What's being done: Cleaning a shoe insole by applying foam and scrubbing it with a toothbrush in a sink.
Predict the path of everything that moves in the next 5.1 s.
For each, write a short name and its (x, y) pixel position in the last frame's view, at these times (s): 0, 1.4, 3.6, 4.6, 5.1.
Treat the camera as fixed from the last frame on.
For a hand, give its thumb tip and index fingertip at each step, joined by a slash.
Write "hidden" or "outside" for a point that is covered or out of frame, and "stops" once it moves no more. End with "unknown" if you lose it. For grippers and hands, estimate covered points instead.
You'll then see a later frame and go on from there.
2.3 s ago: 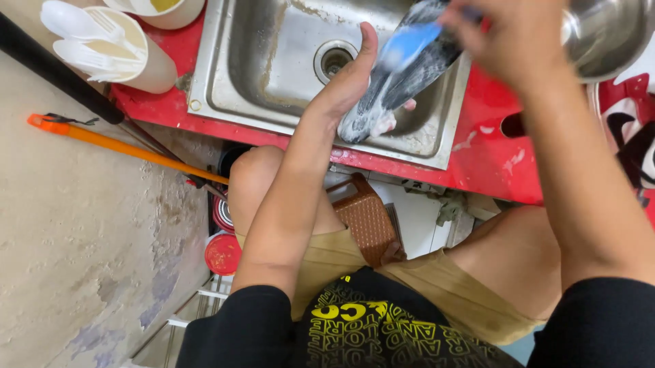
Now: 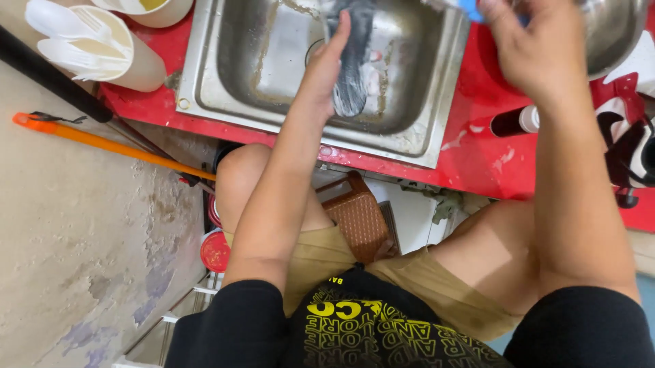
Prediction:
black shoe insole: (354, 51) (329, 28) (292, 1) (293, 14) (285, 8)
blue long-handled brush: (476, 10) (352, 90) outside (400, 38) (407, 17)
left hand: (348, 20)/(362, 33) (297, 16)/(322, 23) (290, 4)/(301, 26) (282, 10)/(297, 27) (281, 10)/(292, 26)
right hand: (478, 18)/(477, 35) (369, 120)/(351, 86) outside (393, 37)/(401, 44) (395, 16)/outside

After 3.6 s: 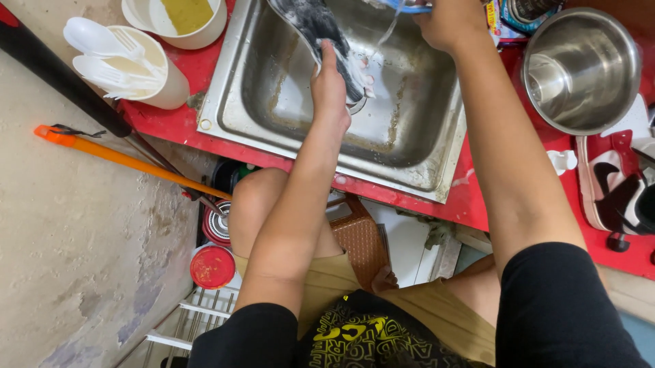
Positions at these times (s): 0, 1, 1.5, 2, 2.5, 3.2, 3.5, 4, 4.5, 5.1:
black shoe insole: (321, 36) (321, 48) (313, 41) (319, 42) (320, 43) (349, 25) (345, 33) (344, 50) (375, 58) (386, 72)
blue long-handled brush: (420, 7) (417, 77) (425, 58) (435, 83) (433, 53) (436, 111) (445, 106) (439, 116) (433, 115) (438, 137)
left hand: (323, 41)/(325, 58) (314, 46)/(321, 58) (313, 45)/(316, 57) (314, 45)/(320, 57) (315, 45)/(321, 57) (379, 21)/(360, 24) (389, 34)/(375, 34) (391, 56)/(362, 69) (354, 28)/(347, 45) (366, 41)/(373, 47)
right hand: (414, 21)/(420, 18) (411, 76)/(418, 82) (414, 57)/(406, 28) (402, 62)/(403, 47) (372, 45)/(384, 44) (414, 97)/(425, 95) (426, 98)/(439, 104) (418, 96)/(433, 88) (412, 98)/(421, 84) (420, 123)/(429, 111)

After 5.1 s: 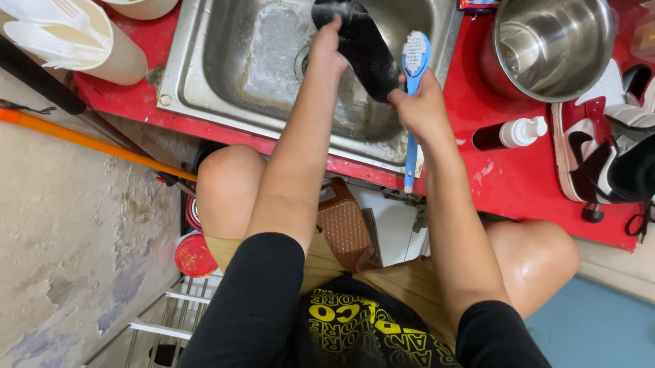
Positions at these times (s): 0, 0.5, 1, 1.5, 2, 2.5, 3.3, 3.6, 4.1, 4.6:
black shoe insole: (360, 43) (340, 43) (347, 59) (318, 4) (319, 9) (313, 4) (325, 2) (329, 8) (331, 3) outside
blue long-handled brush: (412, 107) (397, 117) (386, 45) (346, 46) (365, 79) (371, 83) (353, 50) (374, 51) (380, 43) (369, 54)
left hand: (341, 11)/(349, 19) outside/(347, 7) (319, 1)/(365, 6) outside outside outside outside outside outside outside/(350, 1)
right hand: (394, 93)/(402, 80) (375, 89)/(379, 81) (363, 37)/(362, 9) (341, 48)/(335, 17) (356, 70)/(341, 36) (361, 71)/(347, 39) (342, 51)/(326, 21) (357, 43)/(339, 8) (362, 37)/outside (348, 48)/(336, 16)

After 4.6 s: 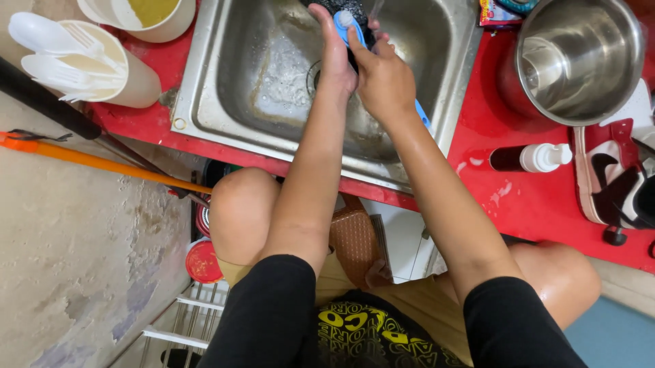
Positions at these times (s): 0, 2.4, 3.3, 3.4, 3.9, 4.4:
black shoe insole: (348, 12) (337, 17) (336, 59) (335, 54) (336, 56) (341, 53)
blue long-handled brush: (384, 74) (471, 31) (470, 108) (472, 119) (457, 125) (463, 139)
left hand: (304, 5)/(365, 21) (361, 24)/(353, 22) (335, 22)/(348, 57) (330, 19)/(345, 52) (330, 16)/(347, 48) (333, 25)/(353, 38)
right hand: (362, 67)/(350, 35) (412, 12)/(414, 6) (469, 120)/(453, 93) (468, 119)/(454, 95) (452, 131)/(442, 114) (452, 130)/(443, 114)

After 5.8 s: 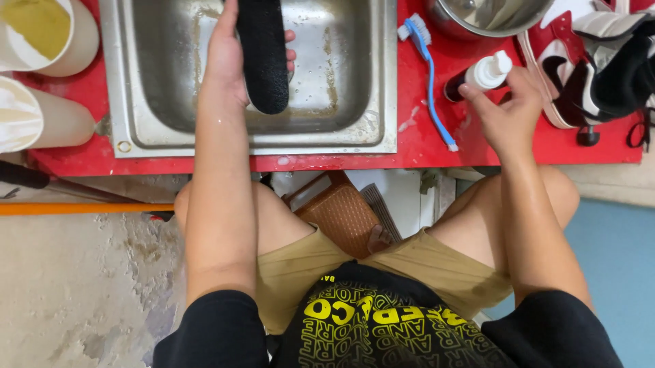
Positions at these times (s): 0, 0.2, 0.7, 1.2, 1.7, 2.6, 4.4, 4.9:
black shoe insole: (262, 36) (277, 45) (275, 56) (279, 56) (282, 59) (267, 55) (317, 83) (323, 106)
blue long-handled brush: (430, 84) (430, 84) (430, 84) (430, 84) (430, 84) (430, 84) hidden outside
dark foam pump bottle with white top: (478, 77) (475, 38) (344, 19) outside (420, 21) (506, 92) stops
left hand: outside/(281, 19) outside/(307, 23) outside/(311, 28) outside/(329, 27) outside/(328, 17) outside/(283, 2) (281, 19)/(349, 27) (298, 49)/(355, 80)
right hand: (467, 84)/(485, 78) (454, 40)/(488, 8) outside outside outside (489, 68)/(492, 65) unknown

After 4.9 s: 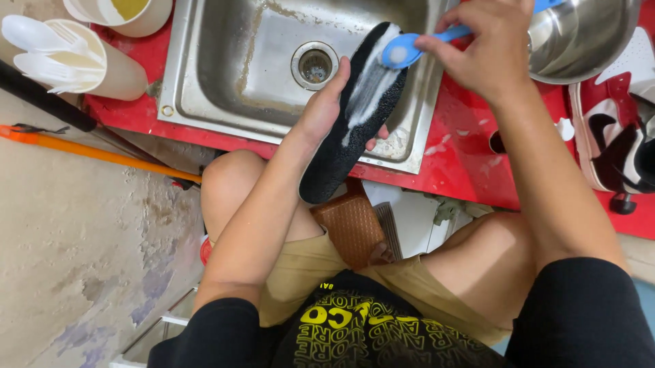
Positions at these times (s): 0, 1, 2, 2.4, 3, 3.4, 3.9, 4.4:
black shoe insole: (356, 114) (360, 128) (354, 109) (351, 123) (359, 116) (354, 126) (353, 117) (351, 111)
blue long-handled brush: (466, 31) (460, 29) (461, 36) (432, 66) (461, 31) (418, 71) (430, 74) (428, 76)
left hand: (345, 57)/(392, 97) (338, 55)/(407, 90) (328, 47)/(390, 78) (336, 52)/(402, 86) (326, 50)/(402, 78) (324, 50)/(400, 88) (332, 49)/(388, 86) (330, 48)/(384, 79)
right hand: (406, 54)/(432, 44) (393, 54)/(417, 42) (397, 55)/(422, 49) (386, 74)/(407, 61) (394, 54)/(417, 47) (373, 83)/(395, 62) (383, 79)/(405, 69) (383, 82)/(406, 70)

